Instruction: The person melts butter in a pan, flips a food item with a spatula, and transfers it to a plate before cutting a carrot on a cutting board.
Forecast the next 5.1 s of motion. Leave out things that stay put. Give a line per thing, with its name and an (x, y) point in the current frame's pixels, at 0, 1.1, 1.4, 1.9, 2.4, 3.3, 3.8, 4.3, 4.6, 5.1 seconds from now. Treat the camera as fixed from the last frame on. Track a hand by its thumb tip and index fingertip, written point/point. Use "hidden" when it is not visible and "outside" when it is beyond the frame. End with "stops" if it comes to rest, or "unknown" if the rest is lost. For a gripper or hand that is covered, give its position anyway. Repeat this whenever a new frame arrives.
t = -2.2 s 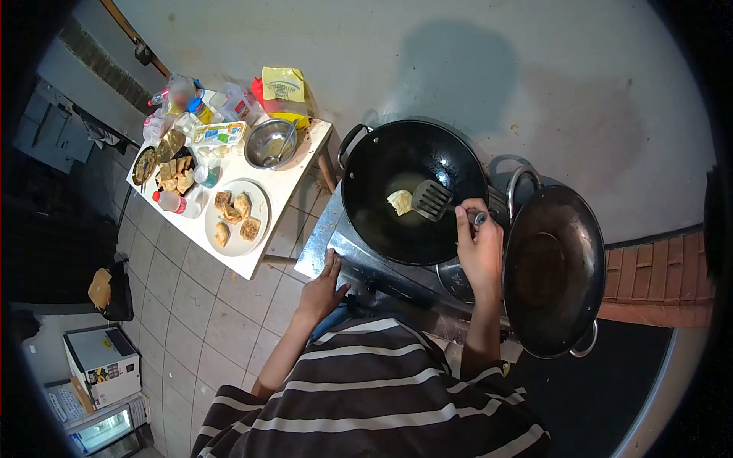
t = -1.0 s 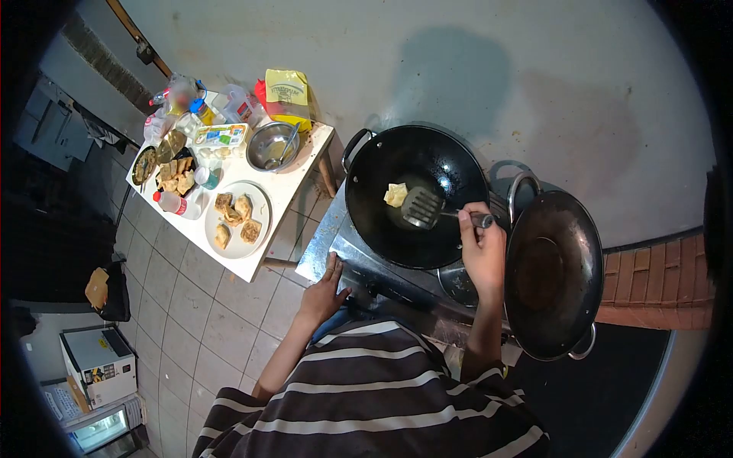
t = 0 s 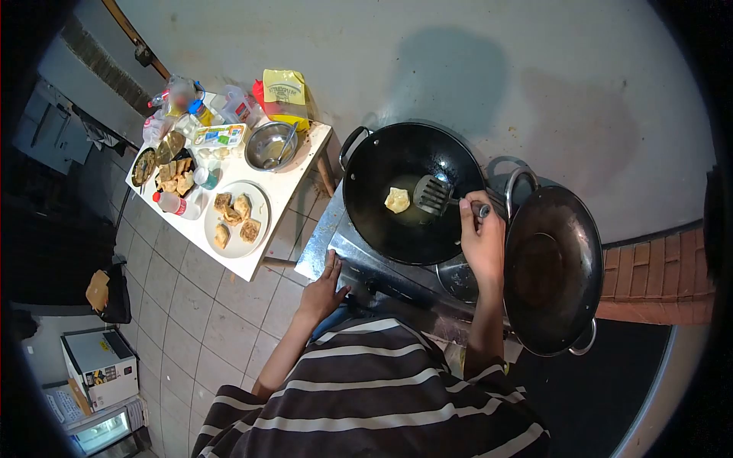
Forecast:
slotted metal spatula: (451, 200) (445, 207) (457, 194) (449, 198) (450, 203) (460, 214) (450, 214) (437, 213) (432, 218) (426, 210)
right hand: (466, 198)/(467, 203) (453, 206)/(455, 216) (462, 200)/(465, 209) (454, 204)/(458, 212) (452, 209)/(457, 216) (469, 192)/(472, 210) (462, 194)/(466, 208) (457, 197)/(458, 213) (451, 207)/(451, 221) (443, 212)/(443, 223)

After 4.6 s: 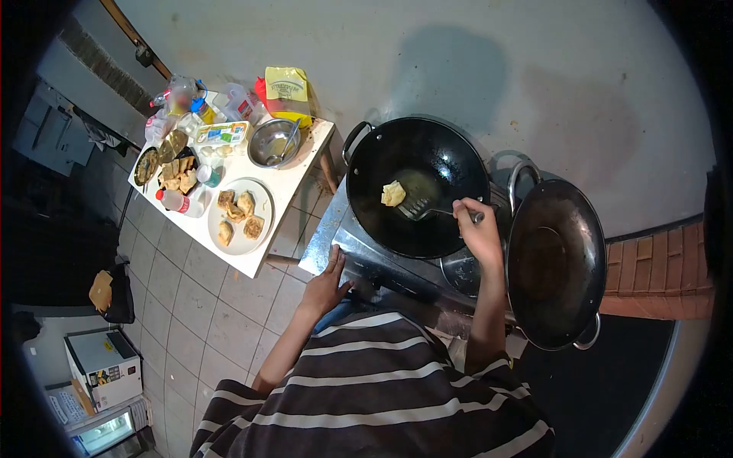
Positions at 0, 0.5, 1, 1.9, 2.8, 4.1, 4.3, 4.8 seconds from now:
slotted metal spatula: (435, 211) (430, 204) (430, 211) (426, 207) (431, 207) (412, 236) (421, 246) (431, 244)
folded pale dumpling: (393, 194) (393, 187) (394, 194) (390, 201) (397, 198) (385, 230) (389, 234) (403, 234)
left hand: (351, 282)/(341, 253) (351, 282)/(342, 254) (350, 282)/(341, 252) (350, 283)/(341, 253) (351, 282)/(341, 254) (294, 356)/(296, 359) (309, 374)/(312, 377) (352, 349)/(358, 356)
right hand: (455, 200)/(454, 214) (446, 205)/(447, 216) (440, 219)/(443, 229) (436, 225)/(441, 231) (442, 222)/(445, 229) (422, 250)/(427, 253) (427, 256)/(431, 257) (438, 257)/(439, 256)

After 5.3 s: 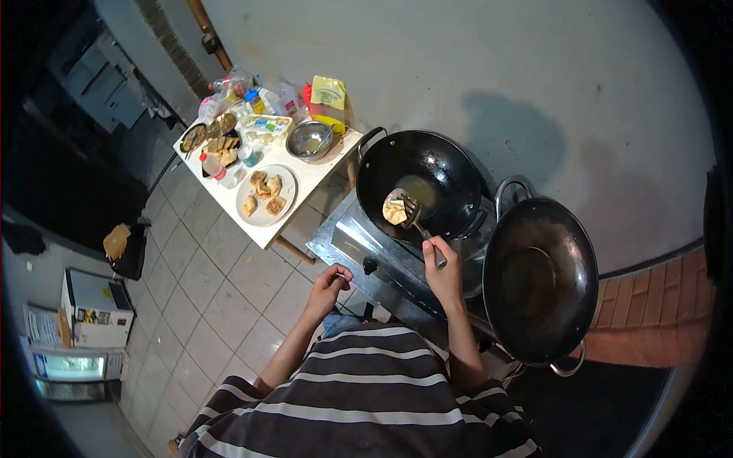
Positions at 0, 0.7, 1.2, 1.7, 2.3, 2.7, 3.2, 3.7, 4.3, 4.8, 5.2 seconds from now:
left hand: (342, 280)/(349, 278) (348, 255)/(340, 234) (359, 250)/(343, 229) (361, 254)/(346, 231) (359, 257)/(346, 231) (359, 258)/(346, 231) (357, 257)/(346, 231) (356, 257)/(346, 231) (359, 254)/(345, 230) (357, 257)/(345, 231) (349, 257)/(342, 230)
right hand: (427, 240)/(428, 246) (427, 236)/(423, 247) (415, 254)/(418, 259) (411, 260)/(415, 262) (408, 267)/(412, 267) (410, 262)/(413, 266) (417, 256)/(415, 264) (417, 252)/(415, 261) (422, 258)/(422, 264) (421, 260)/(420, 266) (421, 251)/(423, 259)

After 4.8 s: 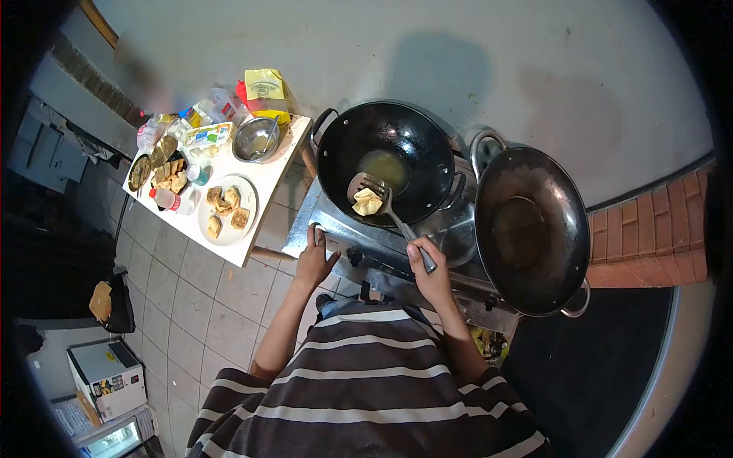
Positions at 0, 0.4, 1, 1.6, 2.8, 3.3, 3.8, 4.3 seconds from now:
left hand: (338, 251)/(318, 228) (332, 257)/(316, 230) (317, 286)/(320, 286) (327, 293)/(324, 293) (340, 271)/(340, 270) (338, 261)/(329, 243) (345, 254)/(331, 229) (346, 258)/(331, 231)
right hand: (409, 245)/(410, 251) (407, 235)/(411, 242) (407, 228)/(412, 238) (413, 236)/(416, 244) (416, 241)/(418, 244) (413, 242)/(416, 246) (420, 245)/(422, 248) (421, 243)/(424, 247)

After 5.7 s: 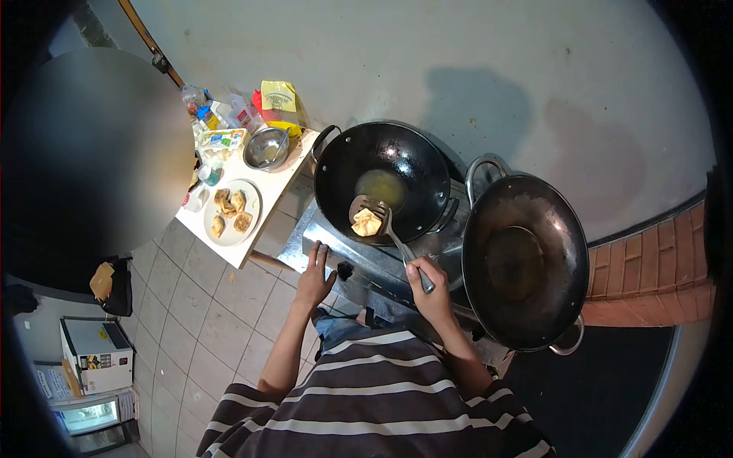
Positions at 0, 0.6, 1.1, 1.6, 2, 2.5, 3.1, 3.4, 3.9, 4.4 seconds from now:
slotted metal spatula: (393, 237) (400, 239) (400, 237) (384, 231) (397, 251) (384, 229) stops
folded pale dumpling: (366, 222) (372, 223) (371, 221) (358, 215) (366, 224) (362, 215) (355, 208) stops
left hand: (333, 274)/(323, 243) (336, 272)/(324, 242) (338, 273)/(324, 243) (328, 270)/(325, 244) (336, 264)/(333, 244) (322, 233)/(319, 242) (320, 219)/(321, 238) (321, 224)/(321, 240) stops
right hand: (409, 264)/(412, 268) (416, 266)/(417, 269) (416, 263)/(418, 267) (399, 254)/(402, 260) (406, 259)/(407, 260) (392, 256)/(395, 257) (397, 245)/(399, 253) (398, 249)/(400, 257) (398, 252)/(400, 260) (396, 254)/(398, 263)

